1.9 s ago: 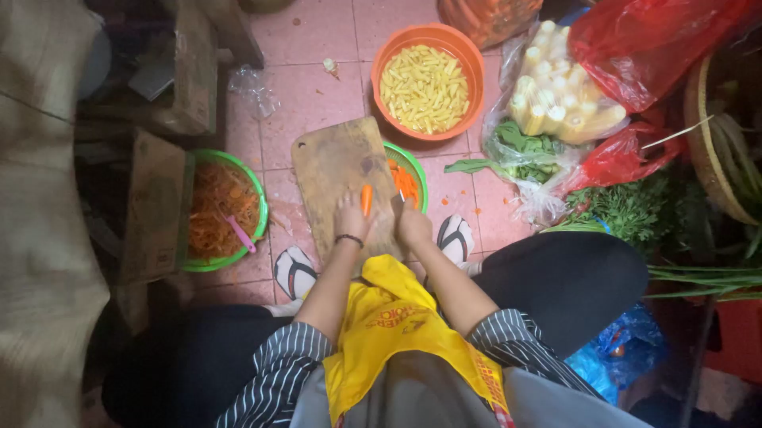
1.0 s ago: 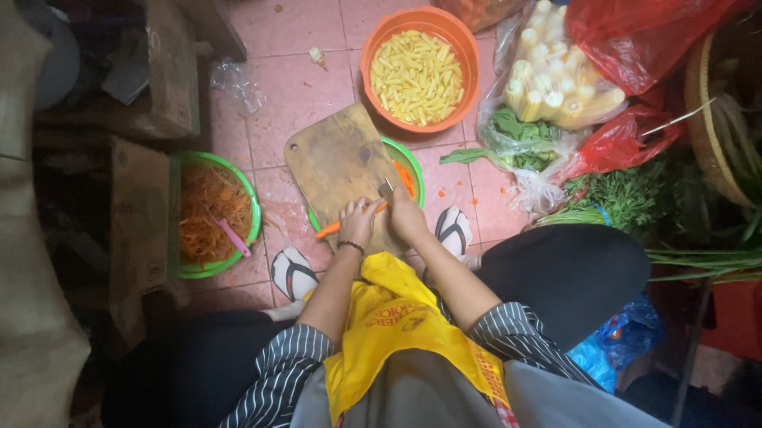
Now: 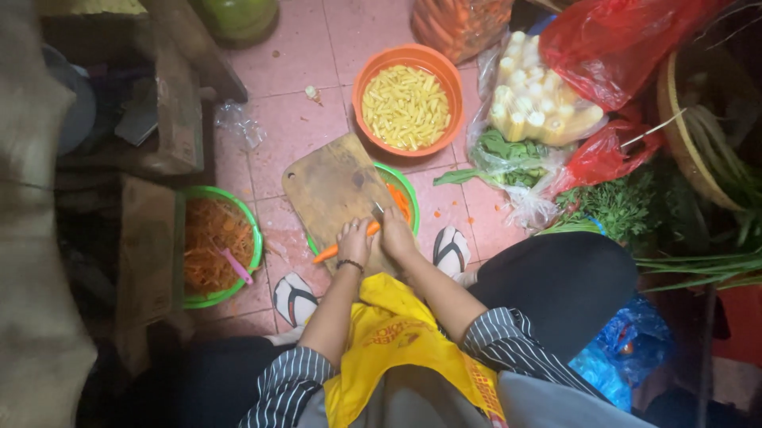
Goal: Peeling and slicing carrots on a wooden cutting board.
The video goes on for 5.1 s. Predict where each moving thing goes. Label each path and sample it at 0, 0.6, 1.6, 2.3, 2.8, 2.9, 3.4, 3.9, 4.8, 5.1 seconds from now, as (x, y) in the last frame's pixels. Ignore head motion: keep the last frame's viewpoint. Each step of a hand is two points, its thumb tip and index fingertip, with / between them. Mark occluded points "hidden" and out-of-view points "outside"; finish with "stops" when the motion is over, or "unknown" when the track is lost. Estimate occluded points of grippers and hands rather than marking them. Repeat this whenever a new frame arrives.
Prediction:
peeled carrot: (345, 244) (338, 209) (371, 234) (376, 239) (377, 237) (376, 238) (296, 207) (318, 212) (375, 245) (377, 247)
small cleaver knife: (379, 210) (401, 203) (414, 205) (399, 209) (397, 207) (397, 209) (414, 201) (357, 234) (376, 229) (371, 238)
wooden cutting board: (343, 204) (343, 204) (343, 204) (343, 204) (343, 204) (343, 204) (357, 213) stops
left hand: (372, 238)/(370, 218) (327, 206)/(317, 191) (353, 248)/(346, 237) (351, 244)/(353, 239) (350, 244)/(350, 238) (350, 246)/(350, 240) (297, 234)/(288, 234) (320, 240)/(309, 237) (356, 262)/(350, 254) (356, 266)/(352, 258)
right hand: (387, 225)/(385, 216) (408, 209)/(408, 207) (418, 210)/(422, 205) (407, 218)/(407, 216) (405, 215)/(404, 211) (405, 216)/(403, 210) (422, 201)/(417, 206) (363, 245)/(367, 250) (387, 246)/(388, 235) (376, 243)/(380, 240)

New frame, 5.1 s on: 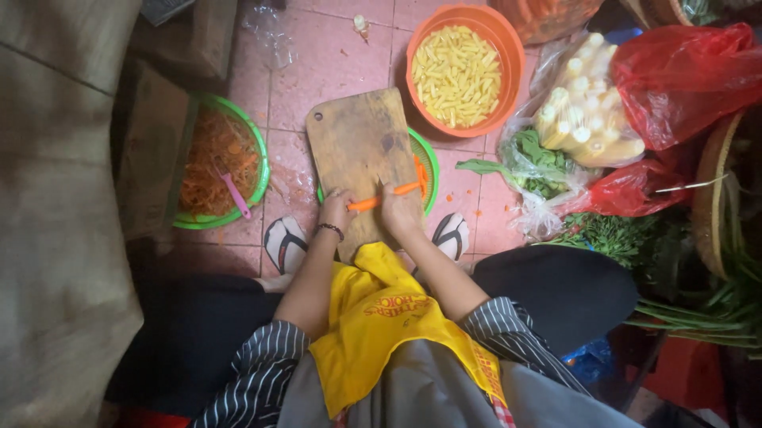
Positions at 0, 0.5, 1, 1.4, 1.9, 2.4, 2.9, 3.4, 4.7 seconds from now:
peeled carrot: (381, 199) (383, 190) (391, 186) (391, 186) (382, 188) (396, 185) (387, 180) (391, 182) (395, 188)
small cleaver knife: (381, 188) (387, 179) (370, 183) (370, 186) (415, 167) (411, 171) (407, 167) (413, 172) hidden
left hand: (355, 212)/(354, 203) (356, 206)/(359, 193) (359, 199)/(366, 186) (361, 200)/(365, 187) (365, 196)/(355, 181) (387, 192)/(395, 173) (385, 189)/(403, 176) (373, 180)/(365, 159) (328, 173)/(309, 157)
right hand: (386, 195)/(389, 193) (392, 194)/(396, 191) (375, 191)/(379, 191) (380, 184)/(376, 192) (416, 177)/(425, 172) (418, 184)/(420, 176) (411, 180)/(413, 177) (414, 177)/(419, 179) outside

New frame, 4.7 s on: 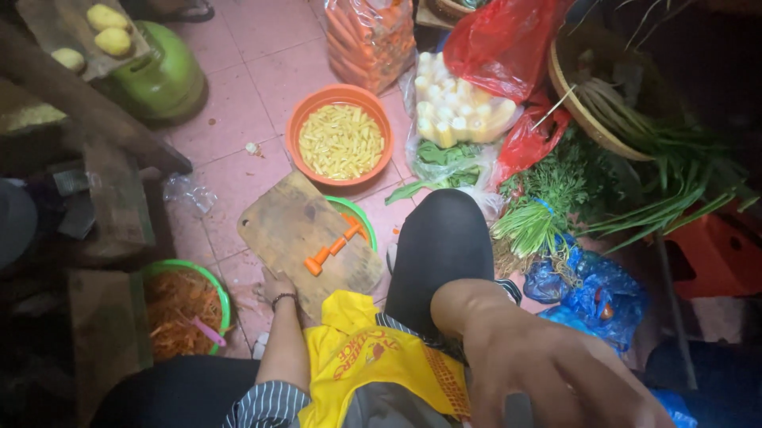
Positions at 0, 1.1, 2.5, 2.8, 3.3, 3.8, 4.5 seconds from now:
small cleaver knife: hidden (696, 331) (322, 202) (320, 186) (349, 241) (296, 196) (288, 254)
left hand: (280, 268)/(260, 265) (281, 270)/(264, 264) (284, 269)/(282, 284) (285, 268)/(285, 288) (288, 268)/(286, 282) (290, 268)/(292, 282) (293, 266)/(294, 282)
right hand: (651, 420)/outside (629, 329)/(613, 354) (338, 214)/(334, 203) (322, 194)/(332, 186) (351, 236)/(358, 229) (300, 200)/(303, 190) (301, 255)/(292, 238)

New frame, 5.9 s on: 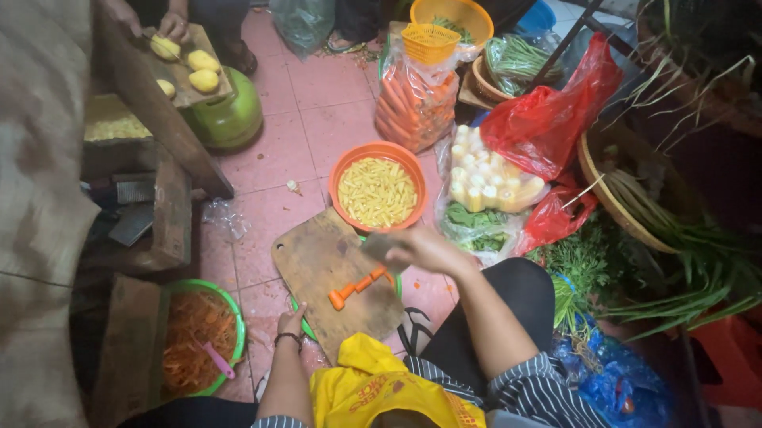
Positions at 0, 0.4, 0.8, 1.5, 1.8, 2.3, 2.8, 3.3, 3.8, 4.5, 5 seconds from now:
peeled carrot: (358, 285) (358, 285) (358, 285) (358, 285) (358, 285) (358, 285) (358, 285) (358, 285) (342, 279) (347, 276) (356, 274)
small cleaver knife: (381, 248) (409, 242) (401, 252) (394, 251) (389, 251) (395, 271) (395, 252) (392, 282) (366, 287) (336, 293) (341, 293)
wooden cutting board: (337, 281) (333, 277) (328, 278) (325, 267) stops
left hand: (306, 300)/(306, 315) (303, 296)/(303, 309) (295, 295)/(290, 307) (297, 303)/(295, 313) (296, 312)/(293, 322) unknown
right hand: (389, 257)/(393, 245) (414, 247)/(417, 238) (408, 256)/(409, 250) (395, 252)/(402, 252) (395, 254)/(400, 254) (404, 278)/(406, 268) (409, 264)/(407, 253) (401, 294)/(407, 288) (366, 296)/(362, 290) (347, 302)/(351, 297) (353, 300)/(354, 295)

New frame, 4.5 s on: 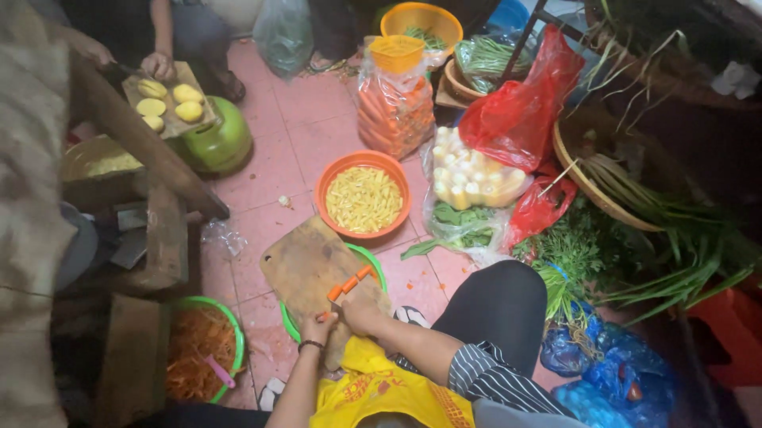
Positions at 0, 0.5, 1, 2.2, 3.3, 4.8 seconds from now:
peeled carrot: (344, 289) (351, 287) (350, 287) (348, 278) (353, 283) (334, 310)
small cleaver knife: (335, 307) (339, 307) (336, 306) (336, 293) (341, 299) (363, 310)
left hand: (337, 313)/(326, 310) (329, 318)/(329, 307) (335, 309)/(328, 307) (341, 302)/(335, 300) (341, 307)/(329, 302) (301, 259)/(271, 222)
right hand: (346, 315)/(350, 309) (351, 313)/(353, 308) (348, 311)/(350, 304) (353, 301)/(353, 294) (352, 303)/(353, 285) (312, 254)/(303, 204)

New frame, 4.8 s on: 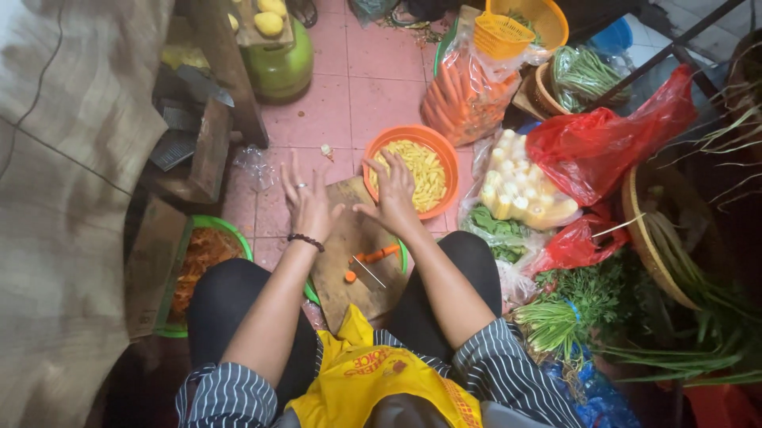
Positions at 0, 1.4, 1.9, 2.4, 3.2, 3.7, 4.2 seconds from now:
peeled carrot: (371, 257) (371, 257) (371, 257) (371, 257) (371, 257) (371, 257) (377, 288)
small cleaver knife: (369, 272) (369, 272) (369, 272) (369, 272) (369, 272) (382, 300) (370, 287)
left hand: (341, 211)/(328, 165) (345, 215)/(340, 218) (331, 245)/(330, 247) (357, 232)/(351, 243) (347, 254)/(345, 257) (344, 263)/(343, 260) (341, 265)/(342, 265)
right hand: (355, 211)/(368, 159) (371, 210)/(378, 212) (369, 234)/(376, 239) (372, 220)/(377, 229) (375, 252)/(378, 253) (367, 286)/(372, 287) (377, 279)/(384, 274)

